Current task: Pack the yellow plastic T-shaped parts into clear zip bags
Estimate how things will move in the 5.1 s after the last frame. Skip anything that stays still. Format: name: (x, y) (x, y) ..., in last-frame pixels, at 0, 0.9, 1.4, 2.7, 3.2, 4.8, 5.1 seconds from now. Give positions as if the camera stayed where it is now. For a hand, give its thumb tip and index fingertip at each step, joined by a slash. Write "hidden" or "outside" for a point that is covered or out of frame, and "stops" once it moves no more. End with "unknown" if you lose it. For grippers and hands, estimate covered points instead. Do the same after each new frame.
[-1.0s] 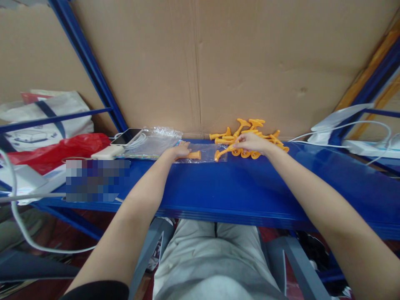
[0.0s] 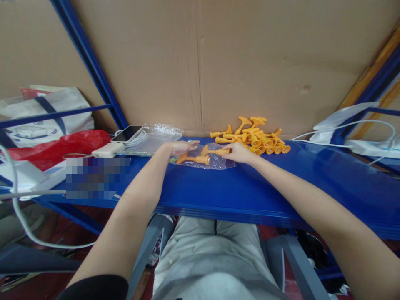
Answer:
yellow T-shaped part: (216, 152) (202, 149) (201, 148) (201, 149) (205, 150) (200, 148) (200, 148)
left hand: (196, 148)/(202, 142) (194, 142)/(199, 137) (195, 141)/(202, 137) (197, 139)/(200, 135) (204, 144)/(203, 143) unknown
right hand: (221, 156)/(217, 154) (212, 156)/(209, 150) (210, 156)/(207, 151) (210, 158)/(205, 155) (209, 160)/(205, 157) (235, 141)/(234, 142) (232, 142)/(233, 143)

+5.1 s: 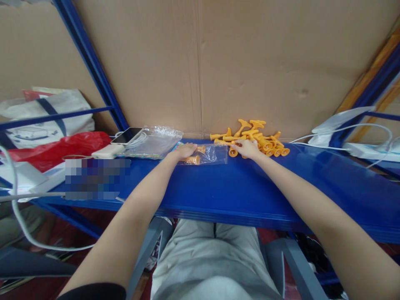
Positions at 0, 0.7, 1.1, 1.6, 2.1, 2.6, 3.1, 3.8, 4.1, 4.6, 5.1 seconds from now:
yellow T-shaped part: (225, 142) (230, 140) (221, 150) (218, 149) (214, 151) (209, 153) stops
right hand: (231, 144)/(232, 146) (234, 131)/(236, 135) (229, 146)/(232, 148) (226, 152)/(224, 152) (222, 156)/(221, 155) (218, 157)/(217, 158) (217, 160)/(212, 157) (217, 160)/(209, 152) (217, 158)/(209, 156) (207, 163)/(201, 167) (211, 159)/(203, 159)

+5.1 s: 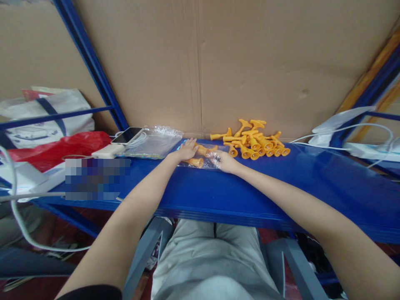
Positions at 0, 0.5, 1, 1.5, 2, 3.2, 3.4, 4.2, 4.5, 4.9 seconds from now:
yellow T-shaped part: (207, 151) (204, 150) (204, 151) (198, 148) stops
yellow T-shaped part: (233, 151) (233, 151) (233, 151) (233, 152) (230, 152) (228, 151) (221, 153) (209, 156) (209, 156) (199, 155)
left hand: (197, 146)/(196, 139) (191, 140)/(194, 140) (194, 152)/(195, 155) (188, 148)/(189, 152) (187, 147)/(190, 151) (193, 147)/(194, 151) (186, 144)/(187, 146) (187, 144)/(186, 147) (185, 144)/(181, 145) (183, 144)/(179, 146)
right hand: (211, 158)/(204, 158) (215, 160)/(205, 155) (216, 158)/(209, 156) (237, 150)/(226, 150) (235, 152)/(224, 151) (228, 153)/(223, 148) (224, 154)/(216, 152) (211, 152)/(206, 151) (220, 156)/(220, 156) (215, 157)/(211, 155)

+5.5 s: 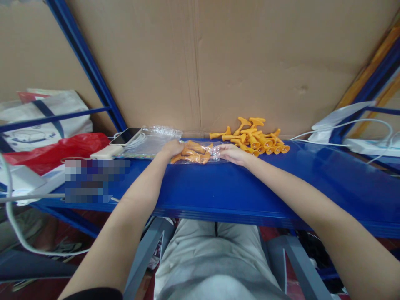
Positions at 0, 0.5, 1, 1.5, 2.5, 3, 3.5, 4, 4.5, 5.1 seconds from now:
yellow T-shaped part: hidden hidden hidden hidden (236, 141) (237, 142) (239, 142) (223, 148) (219, 148) (212, 152)
left hand: (184, 143)/(179, 147) (184, 142)/(179, 146) (185, 143)/(183, 147) (188, 143)/(184, 149) (187, 145)/(186, 147) (185, 144)/(183, 147) (185, 143)/(184, 146) (185, 144)/(185, 147) (188, 144)/(188, 148) (197, 142)/(191, 152)
right hand: (215, 155)/(213, 150) (213, 155)/(210, 149) (216, 153)/(214, 149) (213, 153)/(210, 150) (239, 140)/(234, 140) (247, 148)/(235, 147) (243, 141)/(237, 141) (227, 148)/(225, 148) (221, 149)/(218, 148) (217, 150)/(213, 145)

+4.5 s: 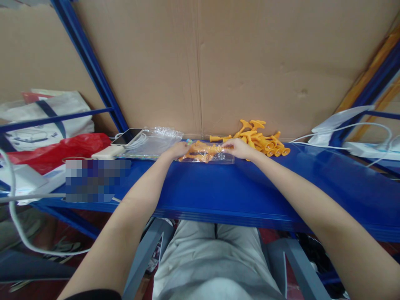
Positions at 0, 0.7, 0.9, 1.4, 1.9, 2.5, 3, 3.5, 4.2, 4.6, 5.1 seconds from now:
clear zip bag with colorful edge: (205, 152) (203, 153) (204, 153) (205, 154) (205, 154) (204, 155) (205, 153) (204, 156) (206, 165) (207, 165) (210, 167)
yellow T-shaped part: (219, 149) (213, 153) (214, 153) (213, 153) (210, 153) hidden hidden hidden hidden hidden hidden
left hand: (189, 145)/(189, 149) (198, 143)/(192, 153) (199, 145)/(191, 156) (203, 150)/(202, 149) (203, 146)/(203, 149) (203, 153)/(203, 154) (194, 144)/(196, 145) (193, 149)/(195, 152) (197, 148)/(198, 148) (198, 148)/(197, 148) (197, 149)/(194, 149)
right hand: (222, 150)/(218, 150) (217, 151)/(214, 147) (221, 148)/(219, 146) (218, 153)/(221, 151) (218, 153)/(218, 148) (217, 155)/(219, 158) (217, 144)/(221, 152) (225, 145)/(225, 151) (227, 147)/(231, 152) (224, 151)/(226, 154) (225, 148)/(224, 149)

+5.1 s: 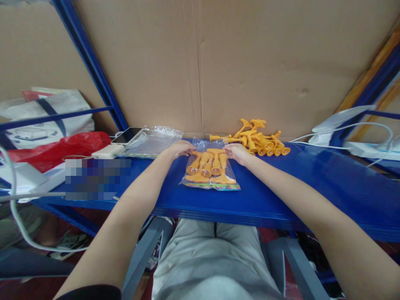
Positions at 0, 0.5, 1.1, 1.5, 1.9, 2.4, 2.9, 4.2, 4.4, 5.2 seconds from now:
left hand: (197, 148)/(194, 148) (195, 150)/(194, 147) (196, 147)/(195, 146) (190, 148)/(196, 149) (189, 146)/(194, 148) (190, 147)/(193, 150) (192, 147)/(193, 151) (198, 144)/(197, 149) (202, 147)/(201, 149) (210, 148)/(213, 147)
right hand: (225, 148)/(224, 148) (222, 149)/(225, 147) (226, 149)/(224, 146) (227, 149)/(228, 145) (229, 150)/(227, 148) (230, 151)/(225, 154) (230, 151)/(225, 155) (215, 150)/(226, 155) (215, 152)/(222, 151) (211, 152)/(213, 154)

